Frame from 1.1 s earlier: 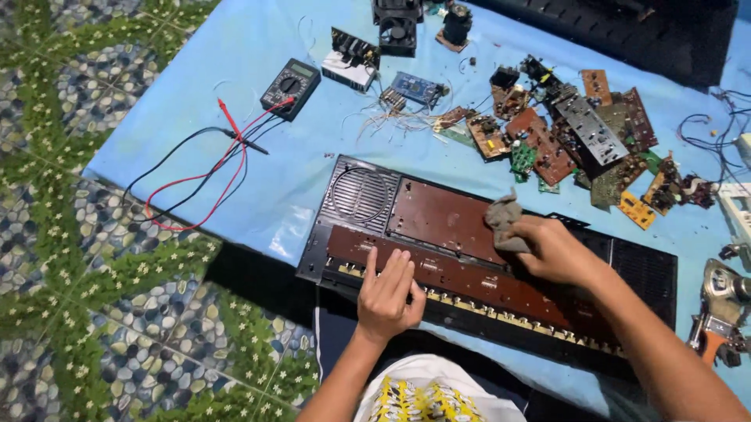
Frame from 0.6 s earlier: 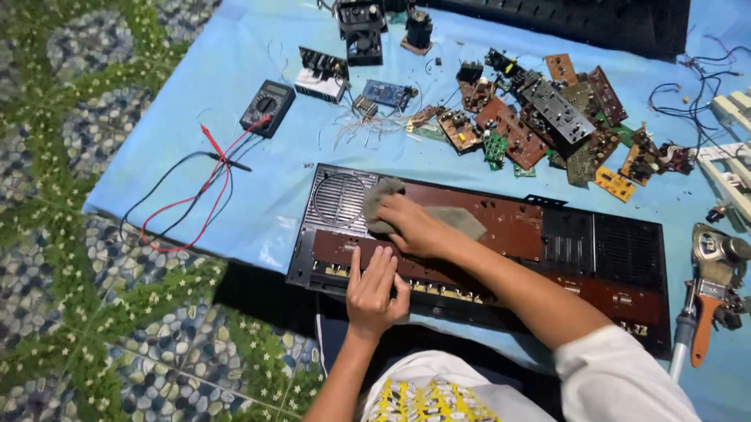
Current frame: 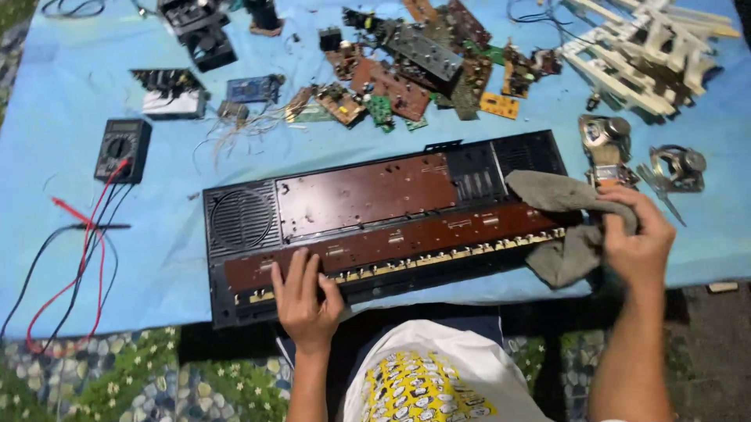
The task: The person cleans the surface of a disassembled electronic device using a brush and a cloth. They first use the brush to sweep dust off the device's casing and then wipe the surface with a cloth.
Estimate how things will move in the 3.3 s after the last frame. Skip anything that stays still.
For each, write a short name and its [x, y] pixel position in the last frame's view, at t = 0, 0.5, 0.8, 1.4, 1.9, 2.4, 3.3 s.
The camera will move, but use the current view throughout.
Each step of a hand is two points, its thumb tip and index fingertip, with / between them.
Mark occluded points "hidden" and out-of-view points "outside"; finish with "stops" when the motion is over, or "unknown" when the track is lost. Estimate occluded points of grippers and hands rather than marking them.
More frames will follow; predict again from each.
grey cloth: [566, 223] [574, 212] [444, 252] [406, 278] [369, 272] [361, 280] [647, 212]
left hand: [319, 276]/[313, 256] [330, 268]/[313, 244] [322, 274]/[313, 246] [321, 276]/[305, 251] [236, 304]/[223, 280] [231, 311]/[221, 281] [236, 310]/[227, 282]
right hand: [612, 216]/[608, 198] [588, 239]/[593, 225] [422, 274]/[419, 257] [363, 298]/[357, 286] [352, 300]/[342, 285] [318, 309]/[312, 305] [671, 203]/[684, 195]

